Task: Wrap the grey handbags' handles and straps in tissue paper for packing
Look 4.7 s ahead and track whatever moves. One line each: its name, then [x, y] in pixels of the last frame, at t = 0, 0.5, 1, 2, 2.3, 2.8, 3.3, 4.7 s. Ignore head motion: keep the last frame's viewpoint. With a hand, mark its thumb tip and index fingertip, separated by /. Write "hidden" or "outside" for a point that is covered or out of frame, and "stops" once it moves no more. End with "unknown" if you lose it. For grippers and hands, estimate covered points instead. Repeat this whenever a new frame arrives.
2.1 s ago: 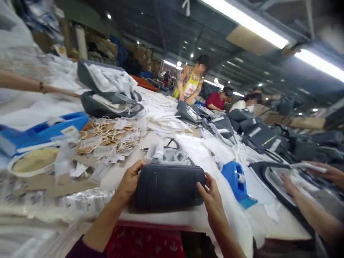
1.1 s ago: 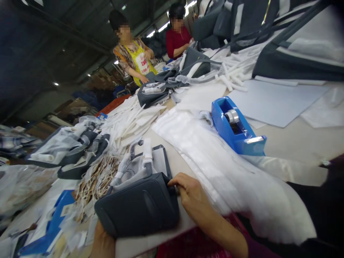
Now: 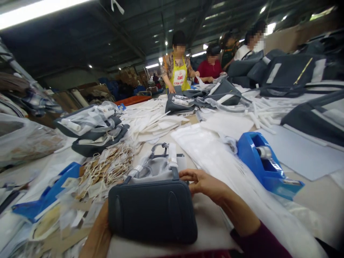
grey handbag with wrapped handles: [153, 205] [146, 208] [142, 212] [146, 213] [139, 221] [143, 218] [146, 217] [152, 214]
left hand: [123, 186]/[126, 184] [120, 197]/[119, 189] [117, 201]/[117, 197] unknown
right hand: [189, 194]/[178, 179] [183, 199]/[181, 187] [176, 190]/[171, 187] [172, 186]/[177, 187] [163, 187]/[168, 183] [165, 185]/[173, 179] [169, 181]/[179, 186] [150, 199]/[146, 199]

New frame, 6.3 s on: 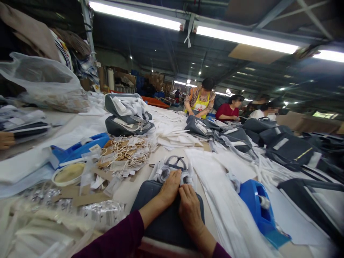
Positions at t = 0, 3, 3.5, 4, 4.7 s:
brown hang tag with string: hidden [148, 141] [169, 163] [190, 186] [185, 174]
right hand: [184, 197]/[176, 193] [156, 118]/[156, 114] [195, 161]/[190, 156] [186, 163]/[188, 159] [181, 163]/[184, 160]

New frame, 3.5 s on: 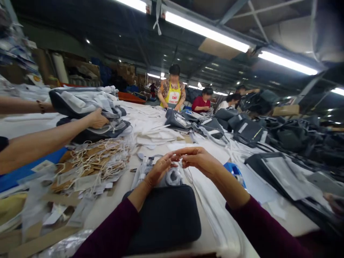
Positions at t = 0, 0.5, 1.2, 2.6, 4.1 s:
brown hang tag with string: [153, 167] [179, 187] [172, 175] hidden hidden
left hand: [170, 159]/[177, 155] [167, 155]/[166, 160] [162, 151]/[162, 154] [162, 165]/[167, 161] [165, 165]/[165, 162]
right hand: [182, 160]/[176, 156] [172, 163]/[173, 158] [167, 164]/[169, 159] [175, 139]/[173, 142] [169, 158]/[167, 160]

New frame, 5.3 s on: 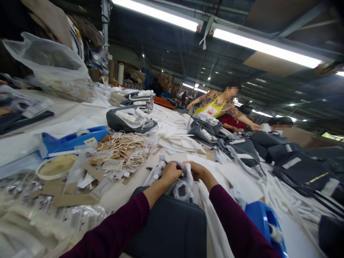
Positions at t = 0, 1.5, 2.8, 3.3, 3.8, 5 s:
grey handbag with wrapped handles: [169, 222] [170, 219] [169, 223] [169, 225] [169, 226] [170, 199]
brown hang tag with string: hidden [184, 161] hidden [191, 159] [197, 169] hidden
left hand: [181, 172]/[181, 172] [175, 162]/[173, 159] [179, 167]/[185, 166] [179, 172]/[187, 171] [178, 173]/[186, 173] [173, 171]/[179, 171]

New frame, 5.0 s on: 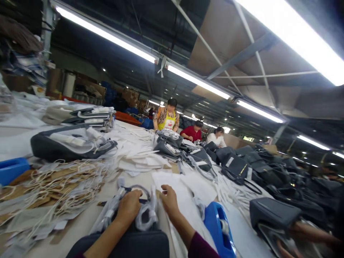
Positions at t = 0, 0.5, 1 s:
grey handbag with wrapped handles: [128, 242] outside outside
right hand: [157, 197]/[156, 191] outside [146, 255]/[140, 257]

